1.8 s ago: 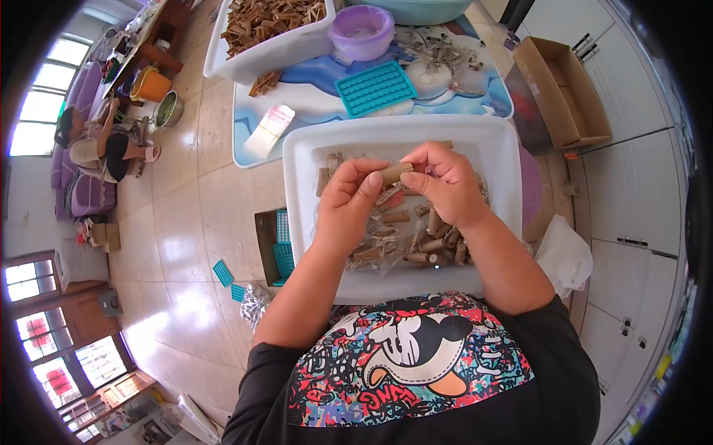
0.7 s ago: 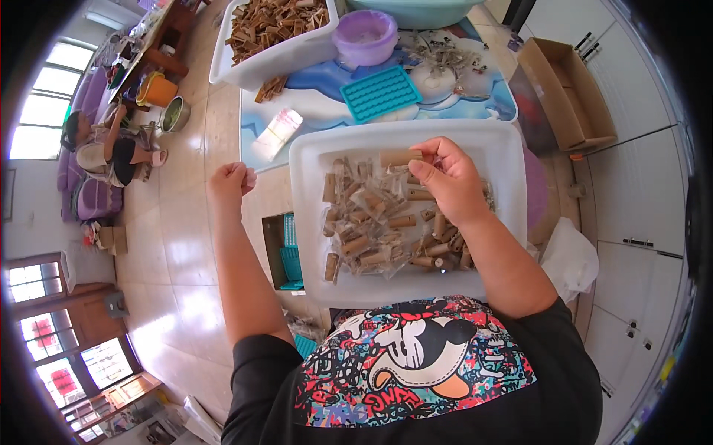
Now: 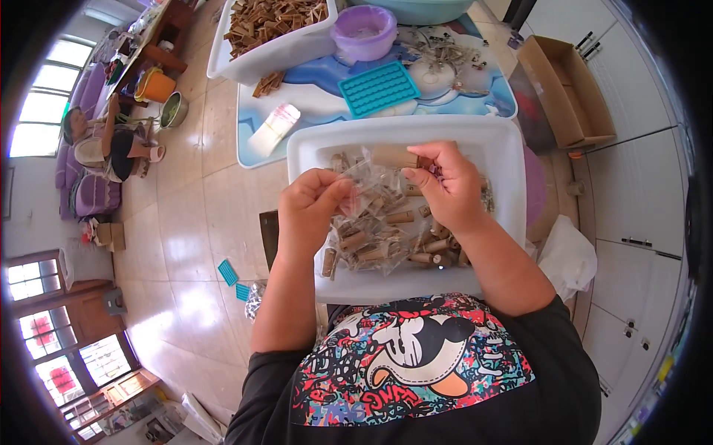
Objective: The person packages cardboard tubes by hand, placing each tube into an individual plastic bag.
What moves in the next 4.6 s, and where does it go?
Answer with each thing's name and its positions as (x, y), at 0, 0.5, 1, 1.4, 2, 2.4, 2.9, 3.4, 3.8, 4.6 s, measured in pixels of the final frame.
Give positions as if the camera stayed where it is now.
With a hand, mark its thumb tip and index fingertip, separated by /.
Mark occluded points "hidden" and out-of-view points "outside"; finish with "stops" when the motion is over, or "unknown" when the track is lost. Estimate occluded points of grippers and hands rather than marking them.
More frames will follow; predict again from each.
brown cardboard tube: (394, 158) (404, 153) (408, 152) (388, 176) (380, 200) (384, 206) (381, 210) (374, 213) (375, 206) (381, 204)
small clear plastic bag: (365, 187) (373, 194) (370, 194) (368, 201) (375, 212) (378, 212) (378, 214) (373, 214) (375, 209) (384, 202)
left hand: (344, 182)/(347, 183) (353, 190)/(354, 191) (351, 196)/(351, 192) (357, 195)/(356, 188) (381, 203)/(387, 201) (373, 199)/(387, 197) (374, 196)/(387, 198) (372, 190)/(386, 187) (374, 181)/(384, 175) (377, 185)/(382, 175)
right hand: (409, 170)/(415, 152) (413, 166)/(416, 149) (417, 160)/(420, 148) (403, 182)/(403, 167) (394, 194)/(396, 182) (401, 187)/(403, 180) (398, 190)/(403, 187) (393, 200)/(396, 193) (396, 191)/(395, 184) (433, 145)/(430, 148)

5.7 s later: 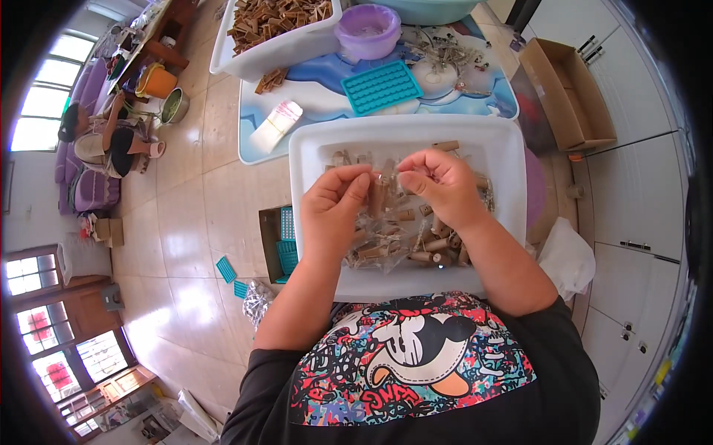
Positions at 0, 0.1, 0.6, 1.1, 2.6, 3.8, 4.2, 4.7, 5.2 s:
brown cardboard tube: hidden hidden hidden hidden hidden (381, 176) (385, 171) (412, 157) (404, 153)
short twine cord with metal fitting: hidden hidden hidden hidden hidden (413, 138) (405, 179) hidden hidden
left hand: (362, 178)/(368, 170) (363, 179)/(368, 171) (353, 183)/(363, 181) (358, 182)/(352, 157) (376, 180)/(368, 165) (387, 182)/(386, 167) (375, 169)/(377, 164) (281, 135)/(264, 128) (255, 143)/(250, 144)
right hand: (404, 171)/(403, 170) (400, 174)/(400, 175) (405, 170)/(401, 175) (391, 176)/(392, 181) (470, 114)/(457, 115) (433, 142)/(430, 145) (411, 177)/(410, 167) (423, 167)/(421, 151) (416, 161)/(416, 145)

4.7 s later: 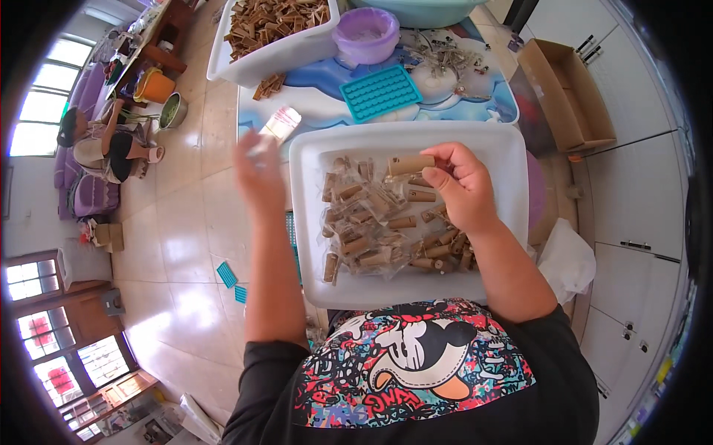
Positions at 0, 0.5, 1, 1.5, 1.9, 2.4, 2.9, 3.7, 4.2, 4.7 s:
brown cardboard tube: (410, 165) (402, 162) (399, 164) (392, 170) (380, 190) (372, 210) (375, 215) (384, 206) (386, 212) (382, 214)
small clear plastic bag: hidden (267, 141) (308, 173) (356, 190) (356, 201) (371, 214) (375, 215) (385, 204) (384, 209) (382, 214)
left hand: (278, 144)/(261, 137) (253, 151)/(247, 152) (287, 170)/(282, 155) (339, 191)/(325, 169) (359, 202)/(349, 178) (371, 201)/(370, 182) (371, 194)/(373, 188) (371, 196)/(376, 187) (361, 188)/(366, 183) (354, 200)/(364, 198)
right hand: (421, 175)/(419, 158) (415, 169)/(414, 153) (414, 173)/(415, 155) (412, 182)/(410, 164) (402, 193)/(397, 172) (394, 202)/(391, 187) (396, 204)/(390, 195) (445, 139)/(435, 145) (401, 181)/(398, 178) (395, 186)/(391, 184)

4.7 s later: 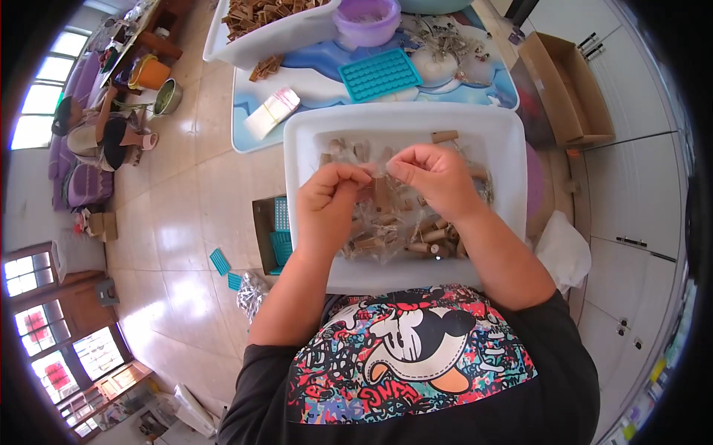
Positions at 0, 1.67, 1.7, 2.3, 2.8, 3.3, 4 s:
brown cardboard tube: hidden hidden hidden (367, 164) (383, 168) (399, 159) (401, 141)
short twine cord with metal fitting: hidden (390, 163) (388, 161) (406, 164) (402, 174) hidden hidden
left hand: (354, 178)/(364, 175) (409, 179)/(391, 137) (411, 179)/(396, 141) (373, 164)/(368, 151) (386, 173)/(384, 158) (381, 164)/(389, 155) (256, 120)/(239, 128)
right hand: (396, 165)/(392, 164) (416, 158)/(409, 155) (417, 157)/(409, 154) (419, 157)/(416, 151) (403, 174)/(395, 155) (415, 159)/(411, 153) (416, 141)/(413, 133)

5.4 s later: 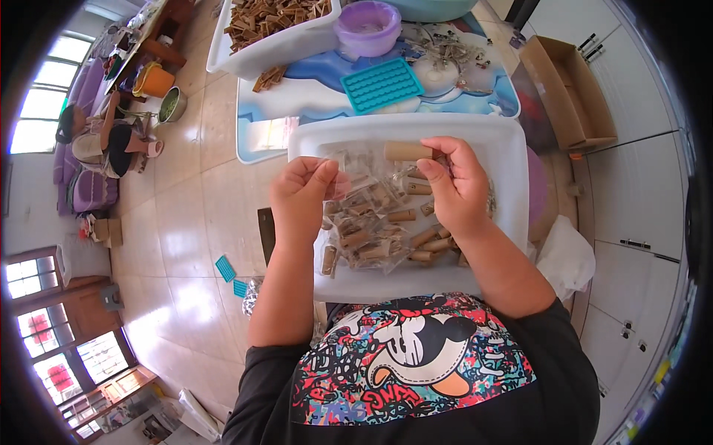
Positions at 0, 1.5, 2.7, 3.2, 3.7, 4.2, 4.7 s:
brown cardboard tube: (408, 151) (409, 166) (389, 188) (383, 185) (381, 184) (386, 188) (380, 197)
small clear plastic bag: (352, 178) (355, 199) (372, 224) (369, 221) (367, 221) (372, 222) (376, 211)
left hand: (329, 162)/(332, 167) (357, 189)/(359, 194) (383, 197)/(394, 199) (370, 191)/(390, 199) (366, 189)/(386, 197) (373, 192)/(391, 198) (378, 180)/(392, 180)
right hand: (422, 162)/(427, 144) (427, 160)/(421, 148) (413, 183)/(409, 166) (418, 167)/(416, 169) (422, 162)/(417, 167) (408, 184)/(406, 177) (398, 199)/(389, 176)

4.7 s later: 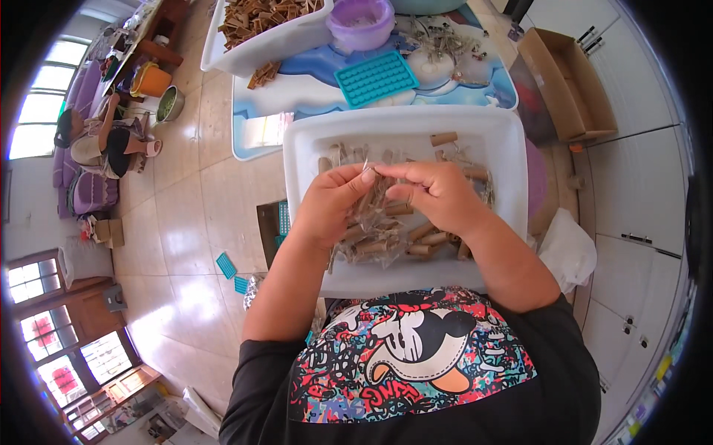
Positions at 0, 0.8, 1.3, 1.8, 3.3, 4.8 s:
small clear plastic bag: (370, 206) (371, 205) (372, 208) (375, 205) (380, 196) (380, 194)
left hand: (372, 174)/(386, 174) (373, 180)/(368, 152) (376, 181)/(381, 157) (372, 181)/(379, 168) (373, 175)/(381, 166) (352, 175)/(361, 175)
right hand: (392, 193)/(383, 170) (404, 177)/(404, 169) (400, 188)/(401, 182) (402, 182)/(400, 180) (398, 175)/(395, 164) (400, 166)/(396, 167)

